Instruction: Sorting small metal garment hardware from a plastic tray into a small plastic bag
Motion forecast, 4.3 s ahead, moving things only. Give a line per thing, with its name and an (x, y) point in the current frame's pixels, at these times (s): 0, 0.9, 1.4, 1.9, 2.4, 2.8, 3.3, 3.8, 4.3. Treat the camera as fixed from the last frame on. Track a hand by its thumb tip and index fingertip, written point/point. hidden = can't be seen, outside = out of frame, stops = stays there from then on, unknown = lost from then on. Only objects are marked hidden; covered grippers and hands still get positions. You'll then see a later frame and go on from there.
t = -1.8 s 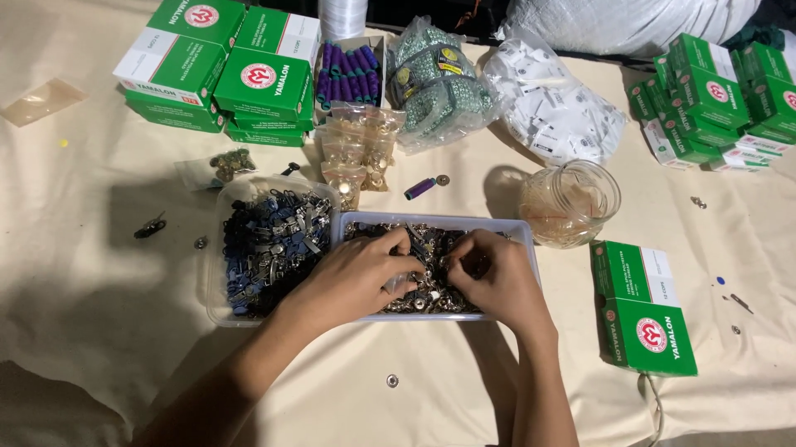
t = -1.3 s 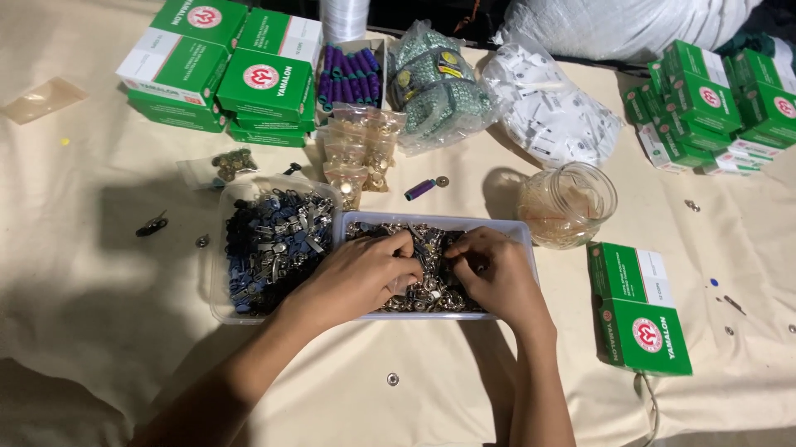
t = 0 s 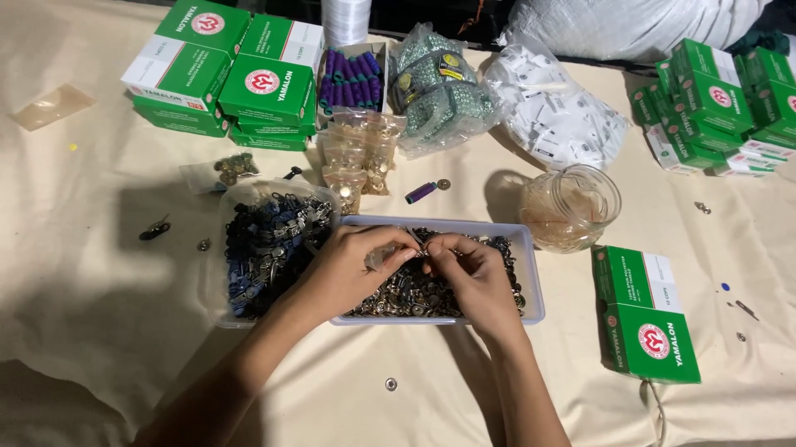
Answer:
small metal snap fastener: (422, 251) (425, 245) (399, 261) hidden hidden hidden hidden hidden hidden
left hand: (409, 249)/(417, 249) (416, 268)/(423, 224) (407, 274)/(423, 231) (396, 275)/(424, 222) (401, 264)/(403, 249) (398, 248)/(394, 245) (406, 256)/(405, 247) (399, 264)/(406, 246) (406, 273)/(413, 260)
right hand: (431, 245)/(422, 248) (429, 252)/(431, 239) (406, 264)/(402, 252) (405, 263)/(395, 248) (483, 244)/(483, 242) (441, 251)/(437, 246) (435, 278)/(417, 247) (428, 268)/(421, 248) (426, 266)/(417, 253)

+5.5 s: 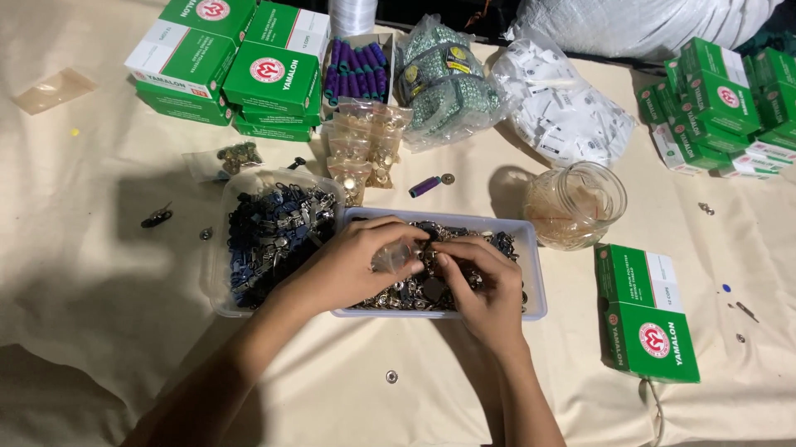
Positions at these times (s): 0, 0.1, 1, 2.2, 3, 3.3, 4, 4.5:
small clear plastic bag: (393, 256) (398, 264) (387, 236) (368, 199) hidden hidden (388, 237) hidden
left hand: (415, 266)/(424, 246) (419, 277)/(427, 254) (404, 246)/(409, 205) (388, 204)/(381, 190) (400, 237)/(422, 218) (403, 245)/(421, 237) (405, 244)/(408, 228) (401, 239)/(413, 223)
right hand: (439, 255)/(433, 246) (431, 263)/(425, 257) (441, 254)/(435, 239) (422, 263)/(422, 249) (478, 252)/(473, 243) (453, 252)/(441, 239) (433, 261)/(424, 245) (457, 251)/(448, 233)

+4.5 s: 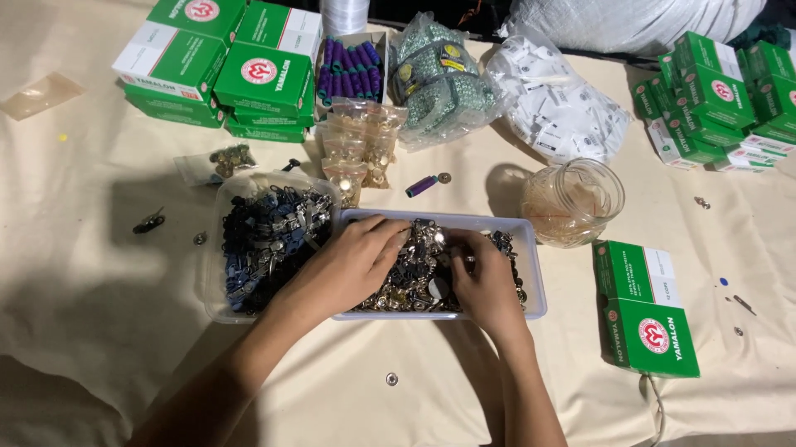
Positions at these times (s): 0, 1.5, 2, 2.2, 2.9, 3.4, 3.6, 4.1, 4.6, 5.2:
small dark metal fastener: hidden (439, 246) (430, 250) (427, 255) (422, 257) (419, 255) (422, 253) (426, 255) (410, 255) hidden
left hand: (400, 240)/(412, 224) (418, 263)/(424, 240) (417, 262)/(424, 241) (415, 262)/(423, 248) (411, 264)/(424, 248) (416, 269)/(425, 238) (417, 266)/(425, 236) (414, 267)/(419, 237) (411, 278)/(433, 232) (410, 282)/(432, 236)
right hand: (456, 251)/(447, 233) (444, 252)/(440, 232) (442, 253)/(438, 238) (436, 258)/(432, 246) (425, 268)/(426, 250) (422, 269)/(419, 248) (423, 267)/(421, 250) (432, 269)/(431, 250) (421, 263)/(412, 252) (412, 268)/(412, 266)

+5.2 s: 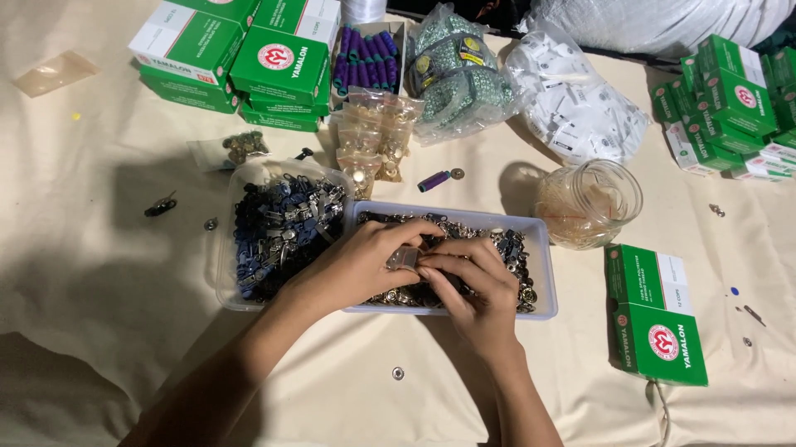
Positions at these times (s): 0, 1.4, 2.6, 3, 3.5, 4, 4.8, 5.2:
small clear plastic bag: (403, 258) (380, 226) (412, 244) (399, 235) (392, 228) stops
left hand: (420, 278)/(443, 233) (398, 202)/(407, 219) (403, 261)/(415, 242) (401, 246)/(410, 229) (414, 236)/(406, 213) (404, 256)/(403, 221) (414, 235)/(415, 225) (411, 233)/(406, 221)
right hand: (423, 264)/(424, 262) (438, 251)/(432, 240) (403, 288)/(439, 228) (440, 256)/(443, 233) (406, 278)/(417, 232) (442, 242)/(432, 230) (436, 246)/(432, 235) (441, 249)/(434, 237)

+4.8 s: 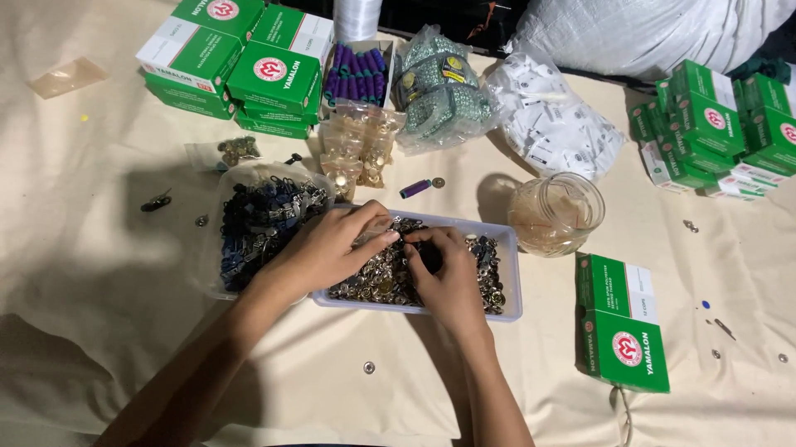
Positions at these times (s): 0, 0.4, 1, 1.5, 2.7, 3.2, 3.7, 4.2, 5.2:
small clear plastic bag: (376, 230) (372, 227) (368, 229) (383, 242) (375, 233) (374, 237) (369, 231) (386, 260) (354, 210)
left hand: (388, 235)/(389, 226) (385, 233)/(382, 222) (386, 242)/(378, 219) (387, 271)/(387, 231) (384, 240)/(384, 224) (372, 259)/(379, 225) (371, 248)/(378, 223) (398, 275)/(402, 243) (370, 211)/(370, 183)
right hand: (409, 247)/(406, 237) (414, 250)/(408, 239) (414, 253)/(406, 240) (414, 283)/(410, 237) (427, 259)/(422, 249) (426, 274)/(423, 268) (425, 272)/(424, 264) (412, 247)/(412, 242) (380, 292)/(379, 249)

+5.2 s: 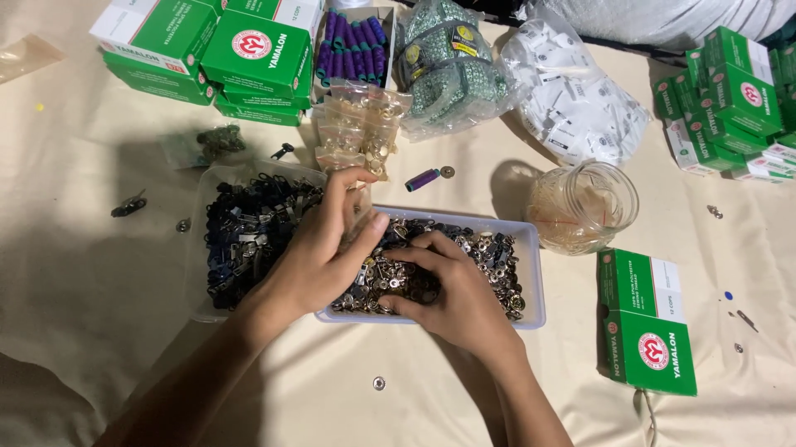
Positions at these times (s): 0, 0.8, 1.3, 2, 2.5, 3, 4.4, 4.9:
small clear plastic bag: (358, 216) (371, 216) (376, 219) (380, 251) (387, 252) (378, 246) (371, 213) (373, 212)
left hand: (378, 218)/(375, 182) (394, 228)/(389, 180) (390, 234)/(393, 182) (401, 253)/(407, 239) (405, 269)/(406, 240) (400, 261)/(399, 241) (388, 221)/(384, 206) (383, 218)/(385, 218)
right hand: (389, 305)/(387, 256) (376, 271)/(377, 256) (389, 266)/(384, 255) (414, 252)/(406, 237) (412, 251)/(415, 244) (723, 411)/(698, 424) (416, 275)/(414, 265) (402, 290)/(396, 268)

